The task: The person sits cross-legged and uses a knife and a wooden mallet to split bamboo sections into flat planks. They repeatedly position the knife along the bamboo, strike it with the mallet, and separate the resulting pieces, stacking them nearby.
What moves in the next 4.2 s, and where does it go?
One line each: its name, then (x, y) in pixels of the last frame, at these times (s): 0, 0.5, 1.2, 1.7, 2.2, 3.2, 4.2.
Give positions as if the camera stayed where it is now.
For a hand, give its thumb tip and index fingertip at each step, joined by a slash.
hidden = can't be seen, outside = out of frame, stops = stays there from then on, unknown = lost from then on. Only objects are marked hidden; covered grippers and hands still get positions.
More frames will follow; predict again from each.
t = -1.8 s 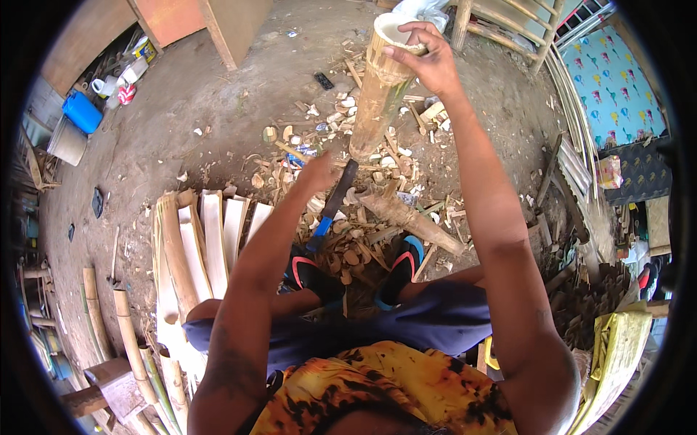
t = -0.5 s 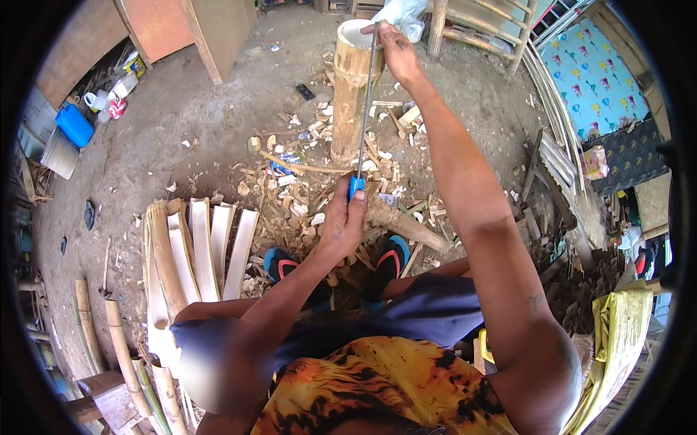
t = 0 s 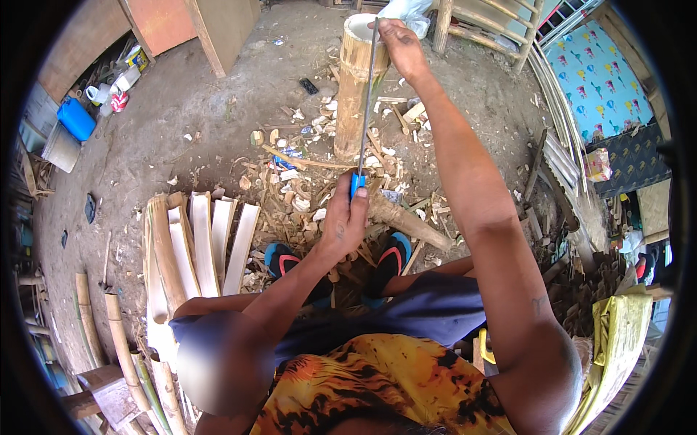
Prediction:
blue-handled machete knife: (365, 122) (366, 122) (369, 120) (366, 118) (369, 113) (366, 105) (347, 116)
wooden club mallet: (405, 222) (405, 222) (405, 222) (405, 222) (395, 211) (648, 127) (385, 70)
bamboo section: (357, 87) (358, 87) (359, 86) (360, 85) (365, 80) (379, 82) (369, 95)
left hand: (362, 188)/(363, 175) (364, 186)/(366, 179) (364, 185)/(367, 180) (359, 183)/(360, 177) (363, 179)/(365, 175) (353, 153)/(350, 155) (331, 156)/(320, 153)
right hand: (377, 20)/(371, 33) (379, 21)/(369, 27) (379, 21)/(371, 27) (412, 46)/(415, 32) (412, 239)/(426, 213) (479, 59)/(519, 17) (407, 135)/(425, 87)

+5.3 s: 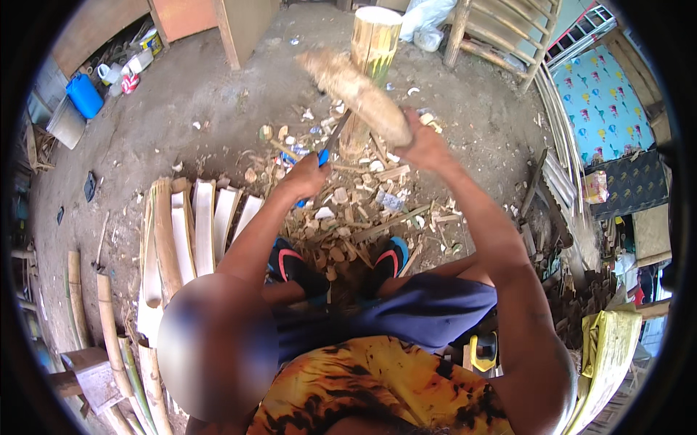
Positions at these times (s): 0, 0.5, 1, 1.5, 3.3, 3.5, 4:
blue-handled machete knife: (334, 136) (330, 137) (332, 139) (327, 163) (295, 212) (297, 210) (322, 201)
wooden club mallet: (359, 96) (349, 94) (473, 66) (415, 100) (351, 202) (366, 211) (389, 219)
bamboo section: (368, 76) (365, 78) (381, 103) (384, 116) (368, 107) (384, 116) (417, 172)
left hand: (328, 167)/(319, 171) (324, 164)/(318, 168) (312, 169)/(305, 161) (306, 189)/(298, 183) (281, 234)/(277, 229) (277, 234)/(275, 230) (321, 195)/(325, 209)
right hand: (398, 153)/(409, 110) (391, 151)/(398, 108) (462, 70)/(491, 59) (409, 131)/(424, 100) (397, 236)/(399, 210) (408, 228)/(409, 207) (476, 163)/(466, 131)

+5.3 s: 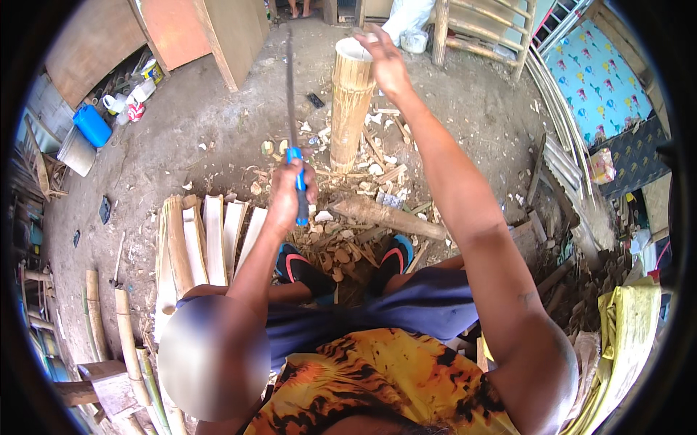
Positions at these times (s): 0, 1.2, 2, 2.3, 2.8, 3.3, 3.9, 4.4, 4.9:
blue-handled machete knife: (293, 125) (339, 127) (337, 123) (336, 124) (336, 126) (335, 124) (329, 125) (326, 125) (316, 125)
wooden club mallet: (387, 216) (387, 216) (387, 216) (387, 216) (387, 216) (387, 216) (381, 197) (511, 10) (434, 28)
bamboo section: (351, 103) (349, 102) (349, 102) (348, 102) (350, 101) (335, 97) (335, 97) (341, 101) (333, 110)
left hand: (297, 158)/(312, 151) (333, 178)/(342, 176) (332, 178)/(339, 175) (329, 177)/(336, 175) (328, 179)/(335, 177) (320, 177)/(333, 181) (320, 168)/(335, 170) (318, 158)/(336, 166) (307, 173)/(298, 168)
right hand: (365, 38)/(367, 30) (362, 37)/(356, 30) (369, 38)/(358, 29) (367, 39)/(357, 28) (365, 40)/(355, 28) (386, 181)/(391, 167) (409, 222)/(422, 203) (491, 20)/(521, 8) (432, 62)/(464, 31)

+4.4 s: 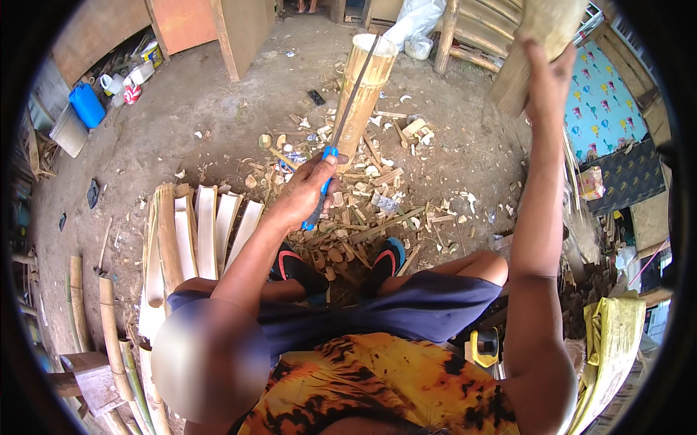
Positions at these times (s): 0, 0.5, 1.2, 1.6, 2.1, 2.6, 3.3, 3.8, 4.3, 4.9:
blue-handled machete knife: (342, 122) (329, 121) (329, 127) (326, 154) (325, 176) (332, 172) (315, 197) (344, 182) (368, 193) (358, 162)
wooden club mallet: (539, 38) (467, 43) (456, 11) (371, 71) (333, 137) (464, 55) (394, 180) (381, 209) (386, 203) (386, 203)
bamboo section: (359, 100) (352, 108) (354, 98) (348, 112) (360, 99) (368, 103) (437, 156) (437, 156) (450, 162) (460, 142)
left hand: (332, 155)/(346, 164) (316, 169)/(305, 163) (317, 169)/(307, 165) (316, 184)/(307, 180) (320, 195)/(312, 198) (319, 199)/(312, 192) (309, 223)/(300, 223) (334, 217)/(327, 217) (356, 221)/(351, 221) (347, 198)/(344, 196)
right hand: (515, 42)/(541, 33) (454, 73)/(485, 47) (409, 53)/(453, 18) (391, 124)/(411, 85) (372, 187)/(380, 159) (425, 88)/(452, 77) (420, 231)/(427, 208) (404, 245)/(409, 231) (416, 193)/(423, 194) (466, 135)/(465, 139)

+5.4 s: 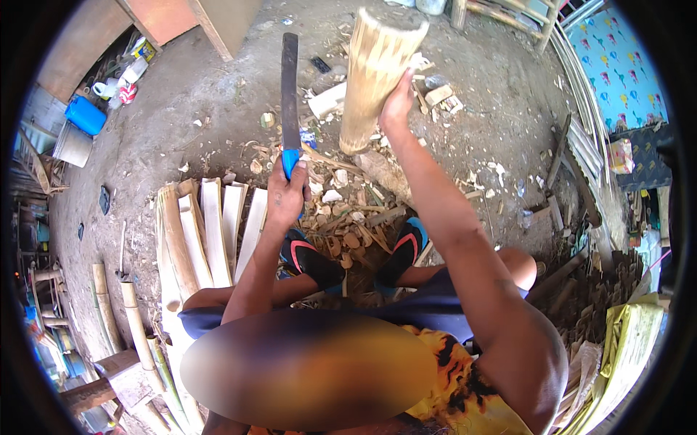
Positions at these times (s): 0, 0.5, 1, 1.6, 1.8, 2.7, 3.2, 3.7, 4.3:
blue-handled machete knife: (290, 114) (327, 92) (356, 101) (353, 97) (350, 96) (342, 74) (337, 45) (332, 87) (335, 100)
wooden club mallet: (384, 176) (384, 176) (384, 176) (384, 176) (384, 176) (408, 171) hidden hidden hidden
bamboo section: (372, 82) (361, 76) (353, 76) (355, 74) (354, 73) (339, 60) (343, 104) (336, 106) (333, 90)
left hand: (302, 162)/(304, 160) (315, 175)/(318, 159) (340, 184)/(335, 164) (338, 180)/(334, 161) (338, 177)/(332, 159) (334, 150)/(327, 137) (327, 135)/(325, 136) (327, 149)/(317, 139) (327, 154)/(323, 144)
right hand: (416, 63)/(398, 59) (413, 6)/(385, 8) outside/(381, 14) outside/(380, 11) outside/(379, 6) (437, 208)/(454, 184) unknown

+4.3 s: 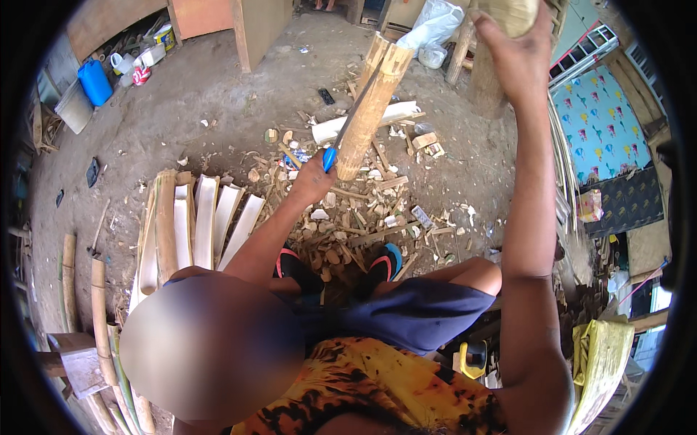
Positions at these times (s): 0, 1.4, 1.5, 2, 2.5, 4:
blue-handled machete knife: (347, 125) (331, 191) (331, 193) (327, 200) (327, 201) (332, 215)
wooden club mallet: (501, 27) (342, 153) (341, 158) (340, 164) (343, 176) (372, 220)
bamboo section: (370, 109) (382, 105) (384, 105) (385, 111) (383, 117) (416, 176)
narrow bamboo plank: hidden (361, 98) (362, 100) (363, 106) (361, 109) (379, 133)
left hand: (333, 168)/(329, 160) (326, 219)/(318, 210) (325, 220)/(318, 212) (323, 223)/(315, 213) (321, 227)/(313, 221) (370, 163)/(355, 161)
right hand: (459, 34)/(493, 5) (366, 183)/(380, 153) (368, 201)/(376, 173) (363, 204)/(375, 179) (366, 212)/(378, 189) (402, 179)/(413, 181)

